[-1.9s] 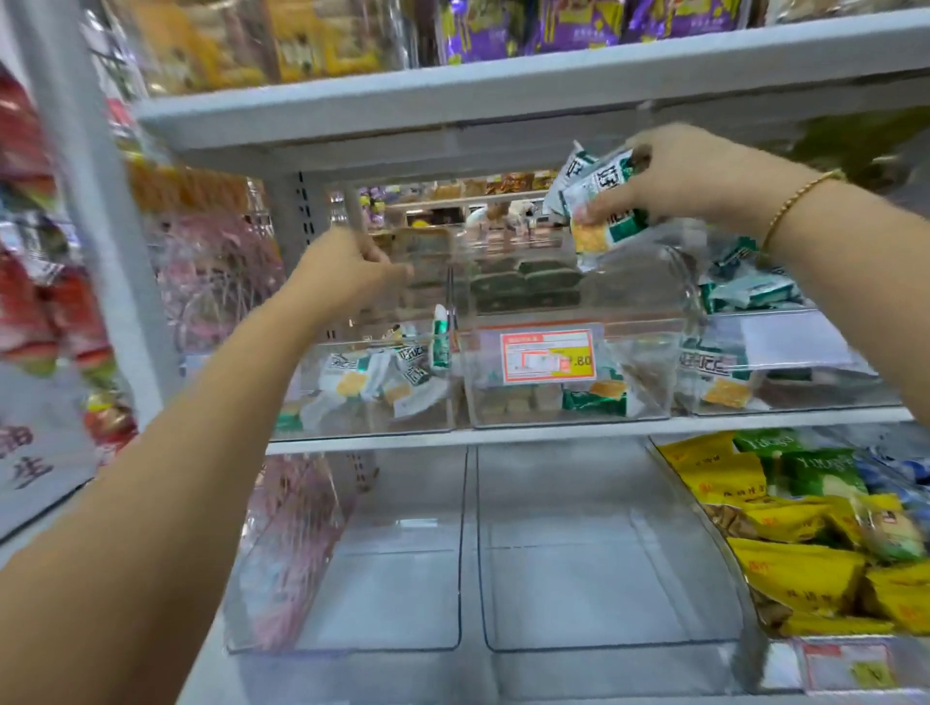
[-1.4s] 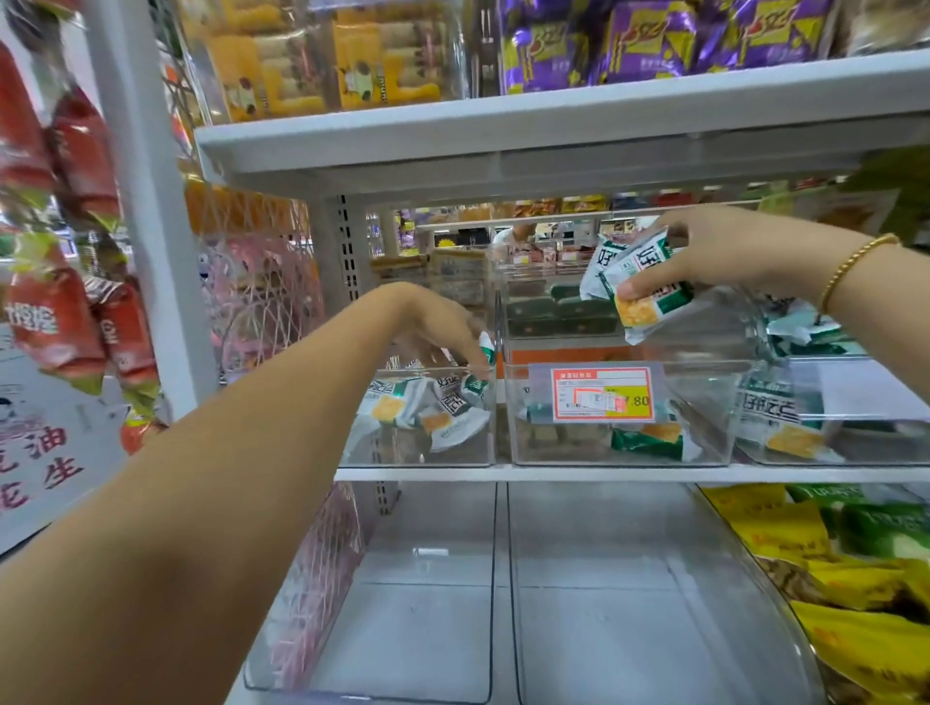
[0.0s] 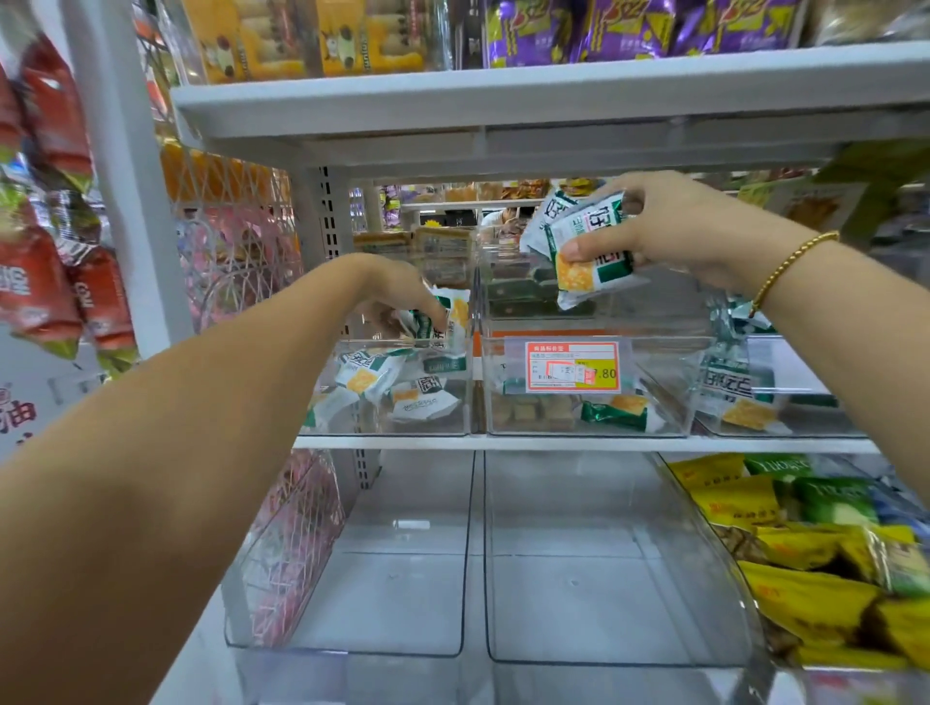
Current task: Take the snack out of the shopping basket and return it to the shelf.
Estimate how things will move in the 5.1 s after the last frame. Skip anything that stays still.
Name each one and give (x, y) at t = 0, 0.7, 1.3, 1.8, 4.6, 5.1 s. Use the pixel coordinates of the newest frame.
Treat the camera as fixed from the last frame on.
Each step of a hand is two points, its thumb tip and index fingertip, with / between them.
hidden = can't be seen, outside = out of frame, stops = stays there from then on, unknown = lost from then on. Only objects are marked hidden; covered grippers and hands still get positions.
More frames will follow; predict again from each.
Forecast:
bunch of green-white snack packets: (584, 244) (617, 687) outside hidden hidden hidden
bunch of green-white snack packets: (440, 315) outside outside hidden hidden hidden
left hand: (452, 327)/(434, 316) outside outside (422, 303)/(395, 333) unknown
right hand: (559, 252)/(568, 216) (610, 700)/(595, 653) outside (588, 339)/(601, 329) unknown

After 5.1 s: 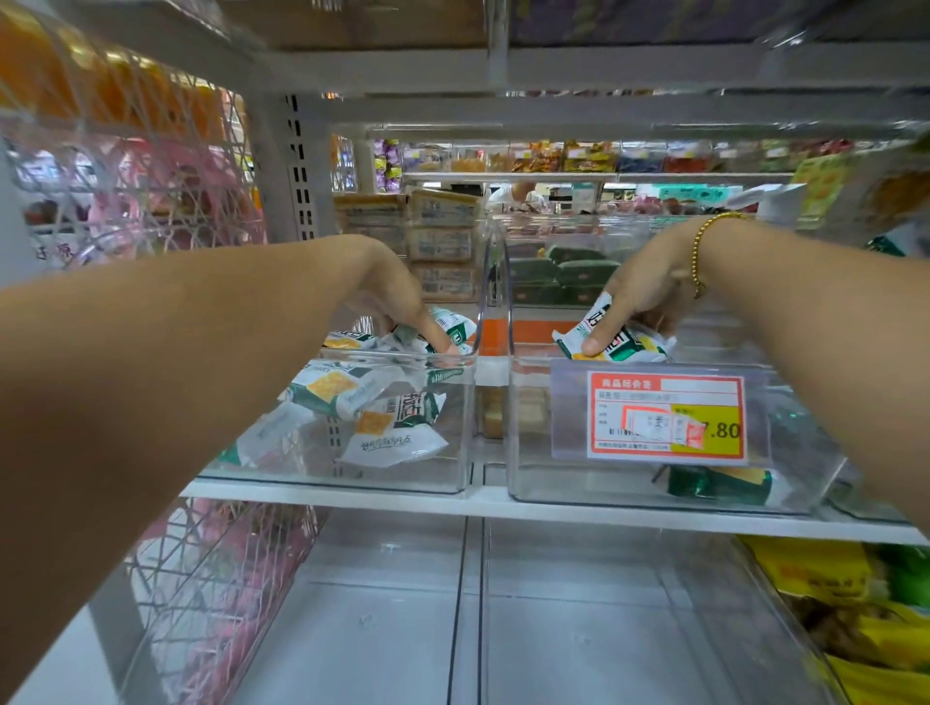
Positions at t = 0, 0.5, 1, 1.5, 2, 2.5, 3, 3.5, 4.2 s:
bunch of green-white snack packets: hidden (441, 298) (417, 147) outside outside hidden hidden hidden hidden
bunch of green-white snack packets: hidden (628, 301) (720, 53) outside outside hidden hidden hidden hidden
bunch of green-white snack packets: hidden hidden hidden hidden hidden hidden (323, 389) (323, 389) (386, 330)

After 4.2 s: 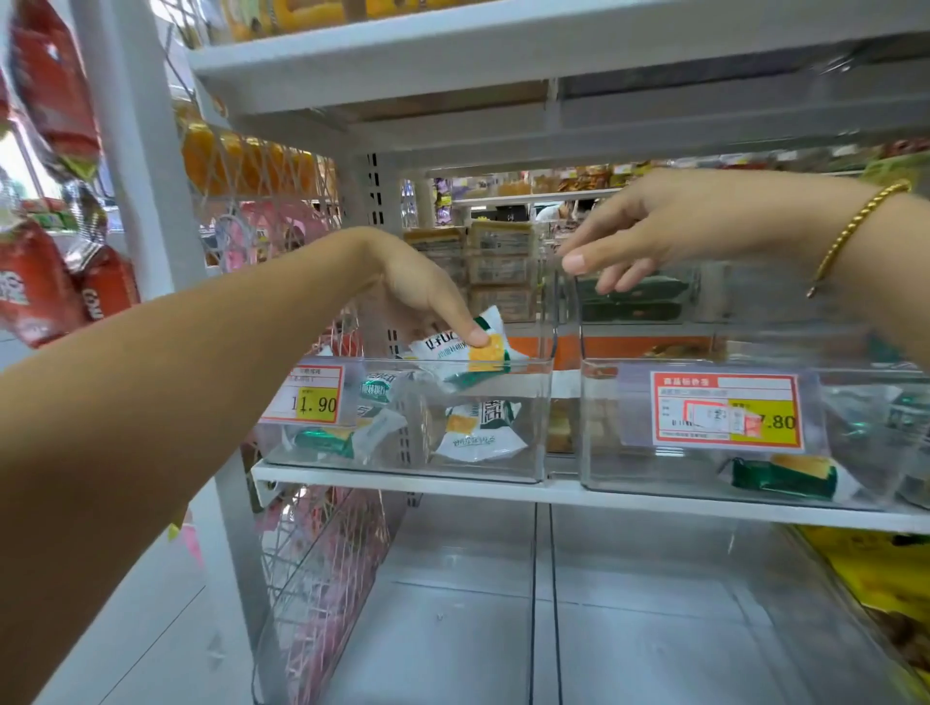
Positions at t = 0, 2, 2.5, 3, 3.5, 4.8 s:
bunch of green-white snack packets: (468, 350) (496, 268) (494, 285) (489, 302) (493, 281) outside
bunch of green-white snack packets: (786, 475) (688, 355) (667, 350) (650, 347) (642, 340) outside
left hand: (489, 355)/(476, 381) (536, 252)/(488, 262) (524, 273)/(477, 288) (520, 289)/(471, 294) (521, 279)/(475, 267) outside
right hand: (563, 263)/(548, 265) (716, 354)/(703, 336) unknown

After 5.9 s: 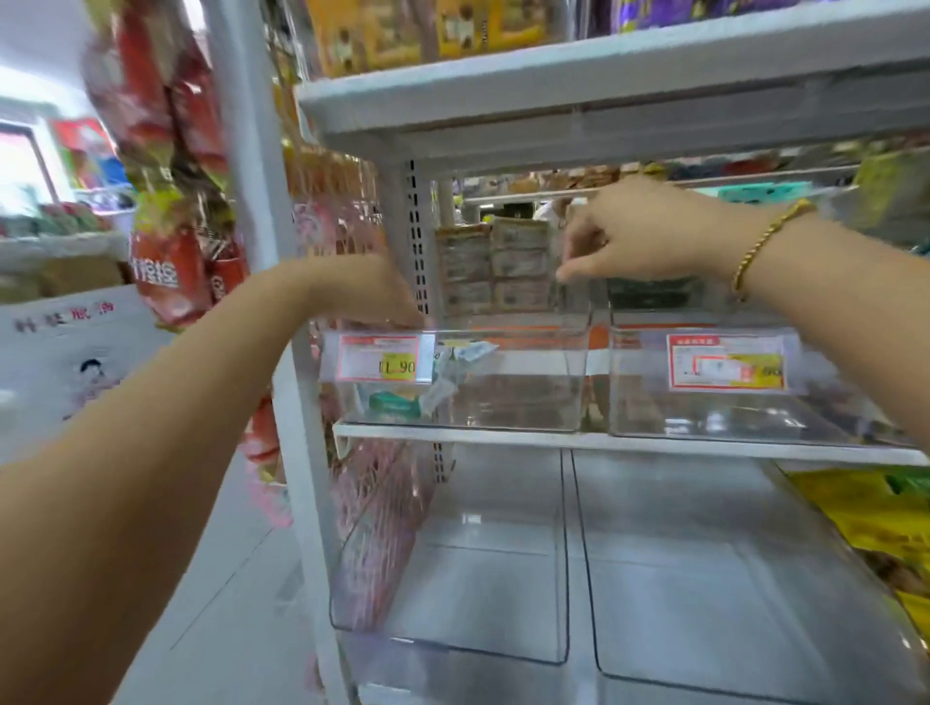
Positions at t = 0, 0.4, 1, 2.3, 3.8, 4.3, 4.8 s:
bunch of green-white snack packets: (462, 353) (462, 353) (462, 353) (453, 331) (423, 252) (418, 243) (424, 252)
bunch of green-white snack packets: (407, 403) (407, 403) (407, 403) (407, 403) hidden hidden (476, 328)
left hand: (429, 319)/(395, 332) (431, 360)/(416, 344) (392, 336)/(370, 328) (446, 350)/(437, 358) (425, 270)/(392, 231) (412, 259)/(385, 217) (417, 268)/(392, 218)
right hand: (547, 271)/(564, 270) (543, 269)/(563, 273) (497, 283)/(506, 283) (518, 320)/(519, 319) unknown

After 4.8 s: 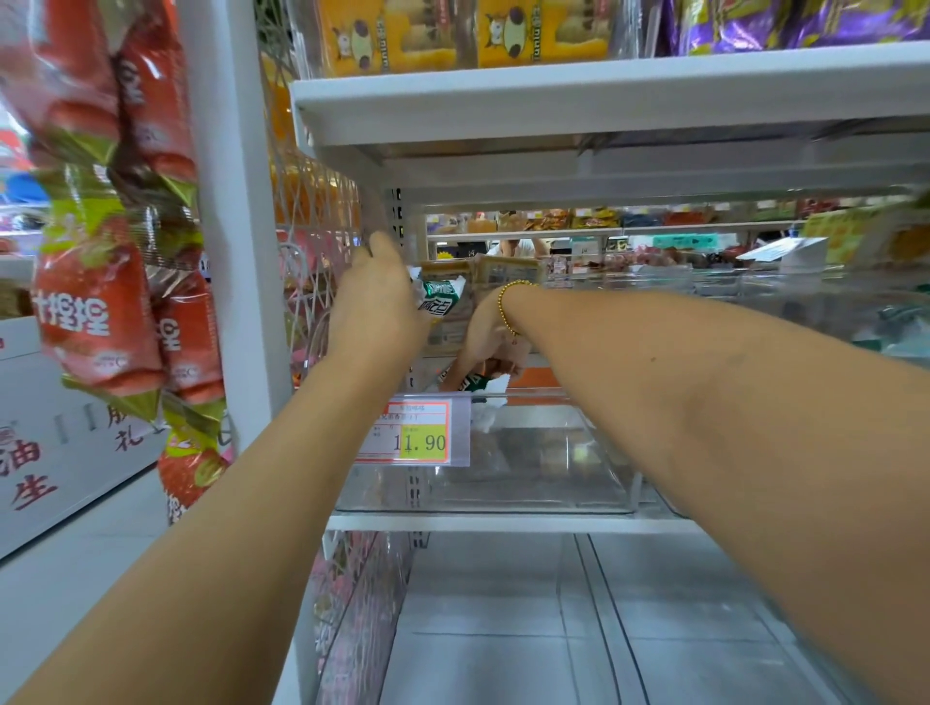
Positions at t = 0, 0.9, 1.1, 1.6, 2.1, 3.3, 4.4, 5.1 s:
bunch of green-white snack packets: (439, 294) outside outside outside hidden hidden hidden hidden
bunch of green-white snack packets: (485, 381) outside outside outside hidden hidden hidden hidden
left hand: (423, 311)/(393, 252) outside outside outside outside outside outside outside
right hand: (453, 382)/(481, 382) outside/(849, 573) outside outside outside outside outside outside

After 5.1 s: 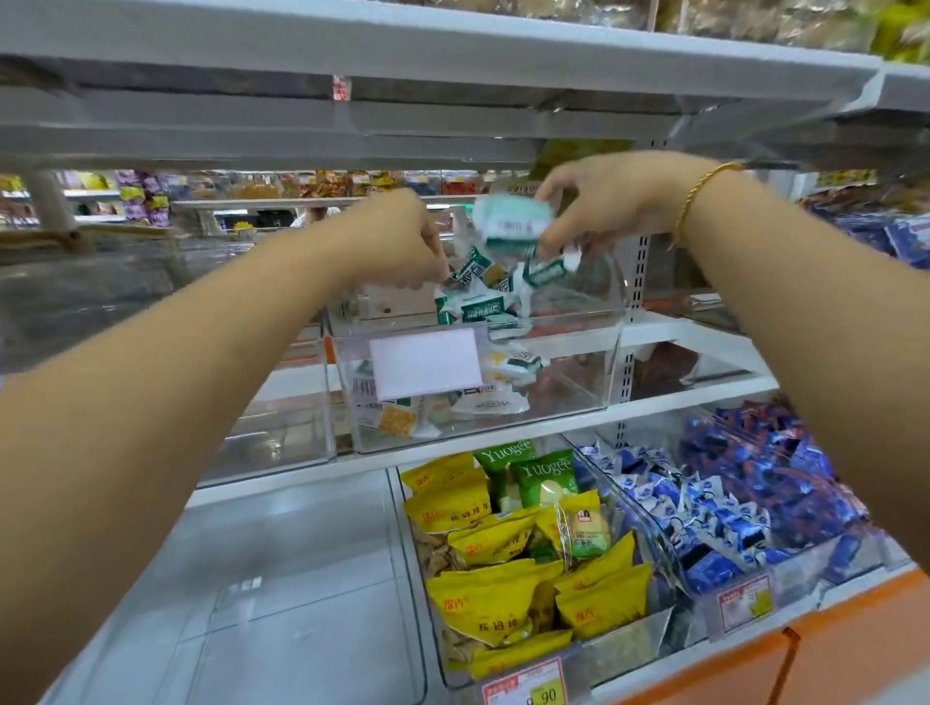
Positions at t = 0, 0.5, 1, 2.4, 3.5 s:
bunch of green-white snack packets: (523, 235) (570, 178) (561, 182) outside hidden
bunch of green-white snack packets: (480, 294) (492, 293) (496, 286) outside hidden
left hand: (450, 269)/(442, 276) (513, 339)/(486, 287) (490, 327)/(483, 289) outside outside
right hand: (538, 255)/(529, 218) (573, 202)/(592, 153) (567, 206)/(588, 159) outside outside

